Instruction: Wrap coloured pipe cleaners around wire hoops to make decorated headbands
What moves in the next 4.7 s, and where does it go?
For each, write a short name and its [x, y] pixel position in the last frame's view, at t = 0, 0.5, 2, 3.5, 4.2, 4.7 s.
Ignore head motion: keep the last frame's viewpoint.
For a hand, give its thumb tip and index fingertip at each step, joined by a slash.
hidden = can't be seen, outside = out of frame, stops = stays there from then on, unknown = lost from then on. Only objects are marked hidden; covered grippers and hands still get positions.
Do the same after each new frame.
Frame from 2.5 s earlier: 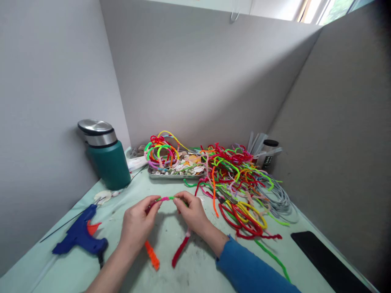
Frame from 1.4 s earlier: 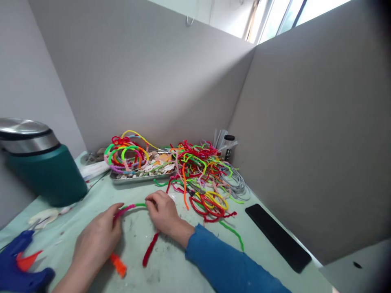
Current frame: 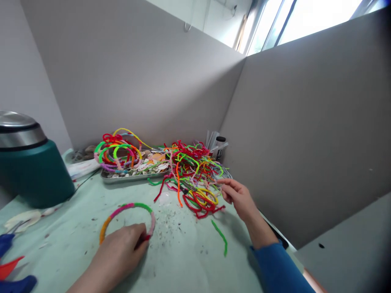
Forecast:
red pipe cleaner: hidden [205, 212] [147, 208] [152, 200] [151, 233] [140, 213]
left hand: [145, 238]/[143, 244] [146, 237]/[144, 244] [150, 214]/[150, 223] [147, 212]/[146, 221] [138, 209]/[140, 207] [138, 209]/[136, 216]
right hand: [222, 186]/[217, 183] [209, 215]/[206, 218] [148, 198]/[148, 201] [155, 190]/[150, 189] [137, 216]/[137, 233] [142, 212]/[141, 215]

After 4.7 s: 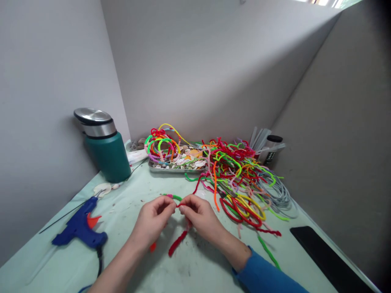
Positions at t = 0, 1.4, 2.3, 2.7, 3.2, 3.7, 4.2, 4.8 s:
red pipe cleaner: [179, 207] [179, 207] [179, 204] [178, 204] [179, 211] [191, 223] [180, 211] [186, 221]
left hand: [178, 203]/[175, 209] [179, 206]/[179, 209] [176, 204]/[176, 209] [178, 204]/[178, 203] [172, 211]/[177, 214] [179, 204]/[179, 208] [174, 211]/[180, 213] [177, 203]/[177, 208]
right hand: [181, 206]/[180, 209] [180, 205]/[182, 208] [184, 204]/[183, 210] [181, 206]/[185, 213] [184, 211]/[184, 218] [181, 208]/[183, 214] [184, 211]/[184, 218] [179, 206]/[182, 214]

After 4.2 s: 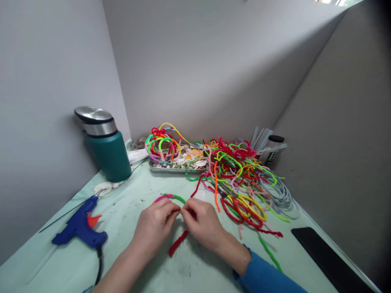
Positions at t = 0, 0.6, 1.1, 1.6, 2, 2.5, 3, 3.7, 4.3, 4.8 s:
red pipe cleaner: [180, 211] [187, 221] [179, 209] [180, 206] [190, 219] [185, 211] [180, 205] [178, 205] [177, 205] [179, 199]
left hand: [175, 211]/[181, 213] [178, 203]/[178, 207] [174, 208]/[180, 208] [176, 207]/[179, 211] [179, 203]/[181, 205] [176, 211]/[181, 216] [178, 203]/[178, 207] [175, 210]/[181, 215] [175, 199]/[173, 204] [171, 200]/[173, 194]
right hand: [185, 210]/[185, 218] [180, 206]/[183, 214] [183, 209]/[186, 217] [183, 204]/[187, 210] [181, 202]/[185, 212] [181, 210]/[185, 217] [181, 203]/[185, 212] [182, 208]/[185, 216] [179, 207]/[181, 215] [186, 200]/[189, 207]

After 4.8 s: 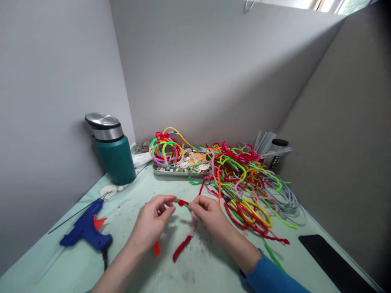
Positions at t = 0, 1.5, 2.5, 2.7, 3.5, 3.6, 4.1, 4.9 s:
red pipe cleaner: [183, 203] [182, 211] [178, 202] [177, 207] [180, 207] stops
left hand: [176, 204]/[177, 198] [177, 211]/[179, 216] [172, 197]/[173, 197] [177, 209]/[179, 204] [176, 202]/[175, 209] [176, 201]/[175, 209] [178, 211]/[183, 203] [179, 205]/[178, 209]
right hand: [190, 204]/[193, 211] [187, 210]/[191, 220] [188, 207]/[189, 216] [188, 211]/[190, 222] [185, 210]/[184, 220] [183, 213]/[182, 222] [190, 208]/[192, 218] [188, 207]/[187, 217]

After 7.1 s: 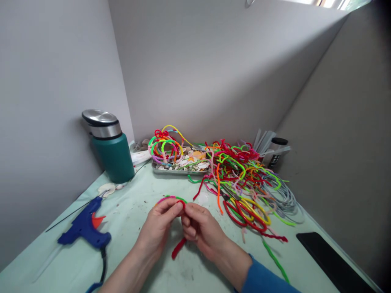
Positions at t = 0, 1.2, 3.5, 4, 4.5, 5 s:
left hand: [182, 203]/[183, 207] [177, 209]/[180, 212] unknown
right hand: [186, 206]/[184, 215] [189, 205]/[189, 214] [185, 206]/[187, 209] [184, 209]/[184, 208] [191, 207]/[192, 209] [189, 208]/[184, 207]

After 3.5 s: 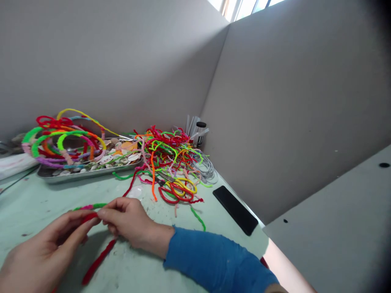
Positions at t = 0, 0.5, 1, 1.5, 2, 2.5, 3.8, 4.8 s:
red pipe cleaner: [90, 216] [94, 220] [96, 217] [91, 218] [94, 216] [94, 218] [94, 222] [96, 224]
right hand: [97, 214]/[101, 217] [96, 219]/[98, 217] [98, 214]/[105, 215] [101, 215]/[93, 217] [106, 213]/[103, 216] [103, 214]/[102, 220] [104, 219]/[100, 224] [98, 217]/[101, 220]

